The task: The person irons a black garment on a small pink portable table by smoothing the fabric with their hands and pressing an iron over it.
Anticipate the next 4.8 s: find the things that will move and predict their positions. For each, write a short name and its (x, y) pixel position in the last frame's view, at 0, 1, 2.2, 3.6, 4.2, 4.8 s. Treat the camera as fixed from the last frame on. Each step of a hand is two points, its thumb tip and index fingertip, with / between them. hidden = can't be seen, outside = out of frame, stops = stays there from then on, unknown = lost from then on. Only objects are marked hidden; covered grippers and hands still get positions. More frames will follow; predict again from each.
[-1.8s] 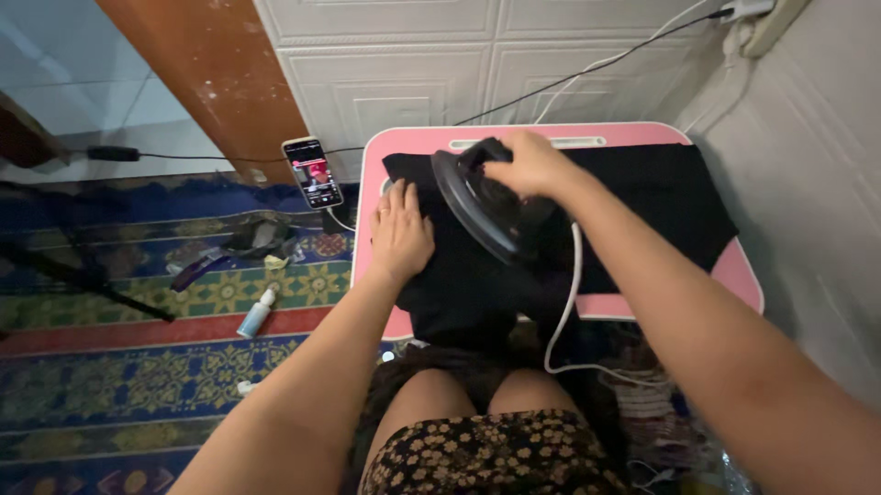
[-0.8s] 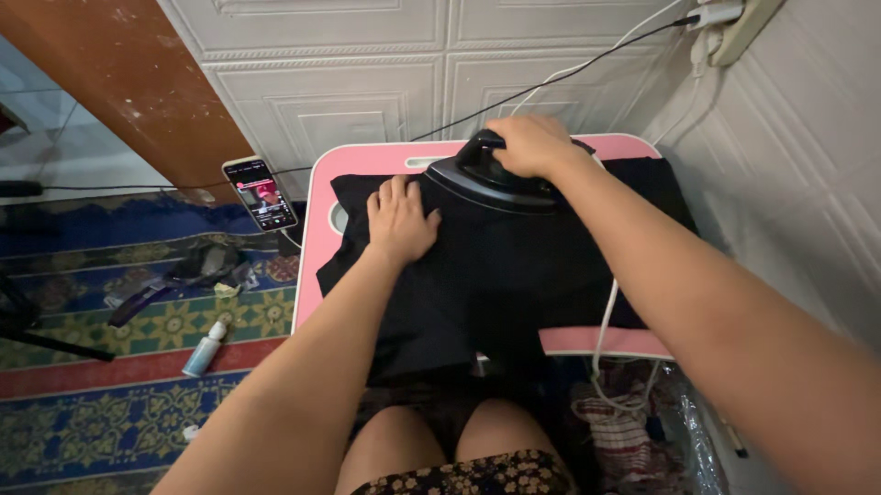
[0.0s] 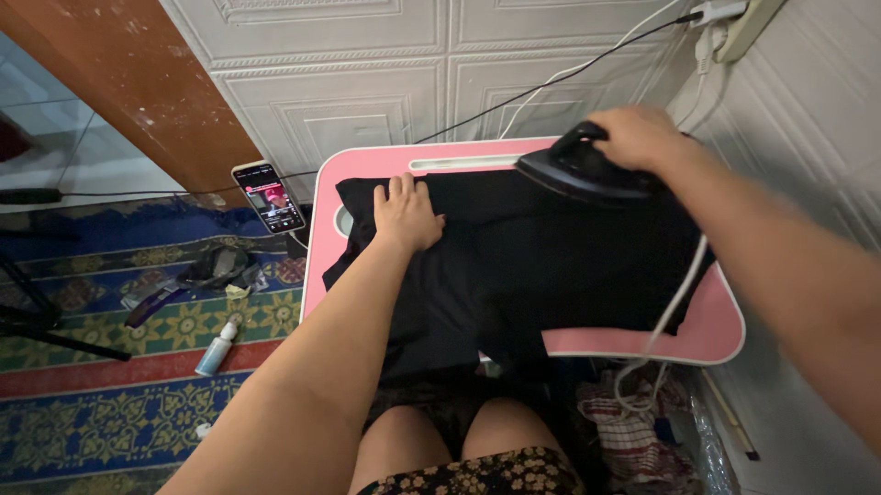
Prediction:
black clothes iron: (589, 168) (626, 174) (626, 174) (635, 145) (632, 29) (361, 95)
black garment: (509, 261) (507, 274) (525, 279) (520, 260) (530, 269) (491, 266)
left hand: (443, 221)/(417, 187) (416, 299)/(393, 268) (435, 300)/(415, 270) (437, 279)/(419, 256) (512, 224)/(496, 193) (375, 270)/(365, 244)
right hand: (594, 145)/(584, 131) (504, 294)/(523, 291) (719, 149)/(690, 139) (671, 125)/(671, 103) (665, 13)/outside (400, 104)/(408, 98)

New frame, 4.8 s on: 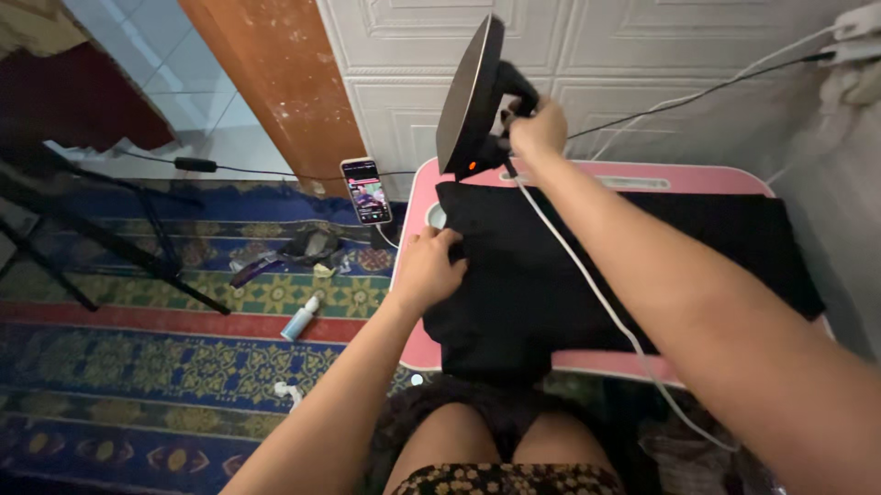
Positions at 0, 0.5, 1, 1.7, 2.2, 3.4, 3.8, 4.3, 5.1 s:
black clothes iron: (479, 103) (458, 138) (459, 143) (470, 136) stops
black garment: (585, 275) (578, 276) (582, 279) (610, 268) (611, 256) (604, 272) (600, 274) (591, 272) (585, 268)
left hand: (464, 264)/(458, 239) (461, 270)/(456, 244) (468, 270)/(462, 244) (601, 306)/(626, 274) (610, 311)/(632, 291) (554, 262)/(561, 249) (515, 236)/(518, 228) (504, 215)/(505, 202) (507, 193)/(507, 190)
right hand: (509, 114)/(518, 110) (485, 146)/(490, 137) (487, 161)/(493, 144) (693, 261)/(699, 267) (735, 269)/(746, 264) (623, 247)/(623, 244) (639, 225)/(641, 223) (633, 190)/(637, 191) (631, 186)/(639, 193)

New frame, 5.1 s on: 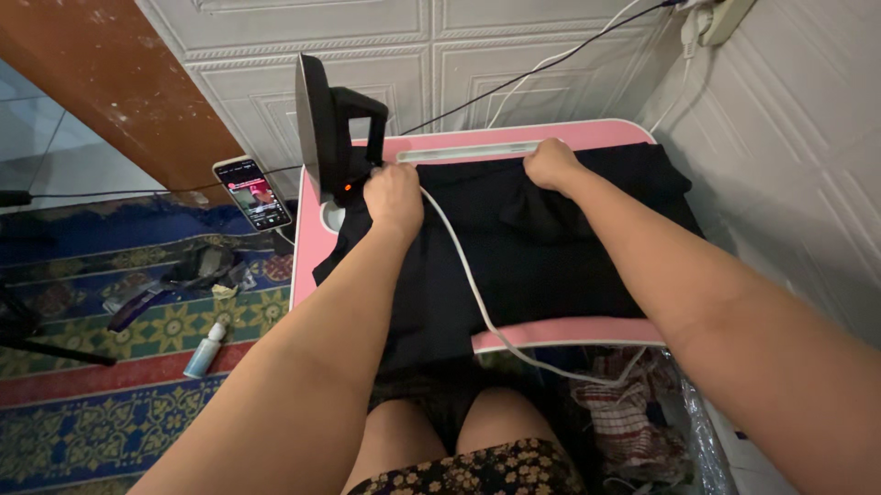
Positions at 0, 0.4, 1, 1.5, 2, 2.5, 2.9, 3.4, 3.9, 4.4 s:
black clothes iron: (332, 131) (332, 131) (332, 131) (332, 131) (332, 131) (332, 131) (329, 139) (430, 104) (508, 170) (503, 173)
black garment: (498, 247) (502, 247) (509, 241) (513, 242) (514, 238) (502, 247) (499, 255) (484, 251) (487, 262) (488, 259)
left hand: (404, 185)/(404, 181) (482, 198)/(477, 183) (492, 225)/(485, 178) (491, 228)/(485, 178) (494, 227)/(484, 175) (411, 226)/(416, 220) (350, 258)/(352, 247) (355, 212)/(342, 188) (366, 183)/(367, 182) (403, 184)/(400, 177)
right hand: (530, 157)/(539, 163) (545, 165)/(560, 165) (614, 142)/(612, 151) (703, 152)/(701, 145) (674, 144)/(664, 131) (473, 148)/(476, 121) (365, 130)/(366, 114) (447, 63)/(459, 41) (529, 141)/(540, 131) (525, 143)/(537, 128)

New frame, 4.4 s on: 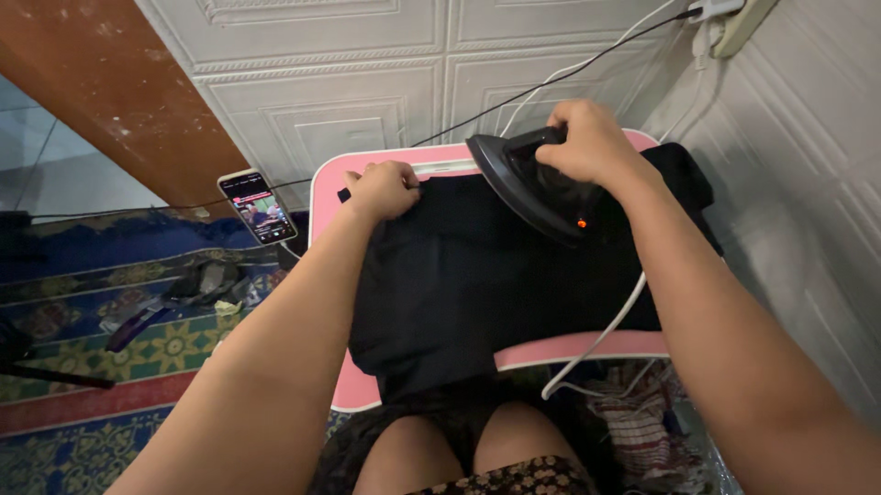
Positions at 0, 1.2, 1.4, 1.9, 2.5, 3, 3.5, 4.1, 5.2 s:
black clothes iron: (534, 186) (469, 201) (471, 199) (470, 201) (473, 204) (496, 160) (467, 200) (475, 192) (475, 192)
black garment: (502, 268) (508, 273) (508, 269) (512, 269) (515, 272) (492, 261) (478, 269) (464, 267) (465, 263)
left hand: (416, 195)/(411, 187) (363, 203)/(333, 187) (365, 203)/(346, 195) (386, 208)/(359, 205) (376, 203)/(355, 198) (344, 194)/(329, 183) (321, 198)/(291, 190) (390, 201)/(361, 165) (618, 246)/(633, 226)
right hand: (546, 154)/(557, 138) (461, 170)/(457, 158) (461, 167)/(452, 152) (462, 178)/(454, 155) (446, 181)/(454, 173) (473, 118)/(489, 118) (438, 173)/(453, 160) (639, 171)/(658, 148) (659, 159)/(667, 132)

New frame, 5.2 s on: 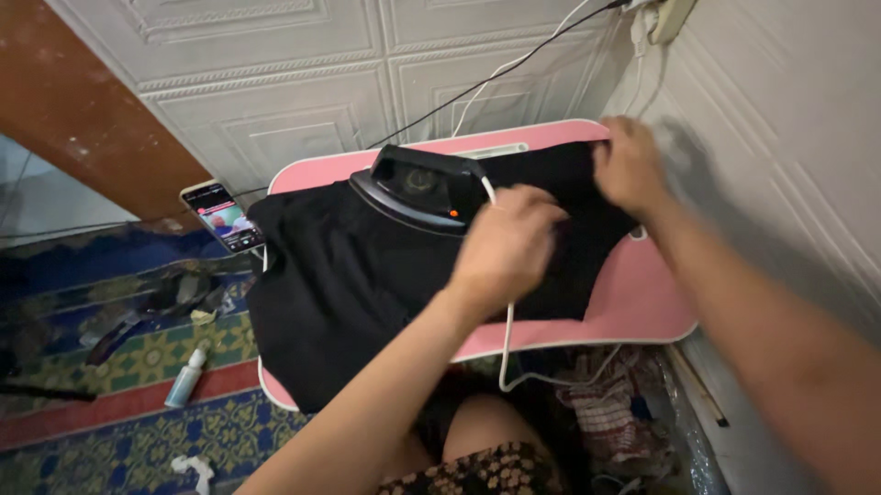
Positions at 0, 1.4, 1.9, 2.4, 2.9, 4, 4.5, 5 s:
black clothes iron: (418, 190) (418, 190) (418, 190) (418, 190) (418, 190) (418, 190) (418, 190) (401, 197)
black garment: (427, 264) (426, 279) (432, 269) (428, 243) (430, 253) (447, 228) (431, 240) (434, 242)
left hand: (544, 237)/(556, 217) (297, 327)/(218, 335) (294, 349)/(252, 344) (269, 260)/(269, 248) (330, 284)/(259, 289) (277, 163)/(274, 151) (281, 240)/(265, 233) (279, 273)/(258, 256)
right hand: (603, 154)/(609, 128) (569, 191)/(581, 194) (569, 272)/(575, 258) (568, 204)/(574, 206) (549, 219)/(566, 216) (528, 249)/(523, 220) (507, 178)/(511, 175) (408, 178)/(411, 156)

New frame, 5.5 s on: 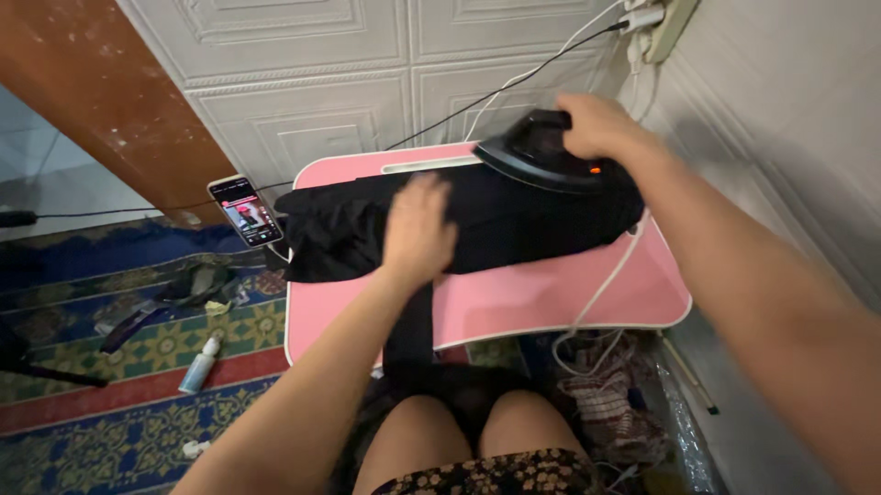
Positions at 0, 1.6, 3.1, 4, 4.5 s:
black clothes iron: (548, 154) (588, 174) stops
black garment: (475, 223) (473, 220) (443, 217) stops
left hand: (446, 229)/(439, 185) (352, 112)/(347, 110) (277, 263)/(276, 265) (277, 259)/(276, 247) (277, 256)/(268, 240)
right hand: (569, 135)/(559, 117) (543, 250)/(552, 227) (482, 231)/(483, 218) (527, 222)/(528, 217) (579, 236)/(577, 225)

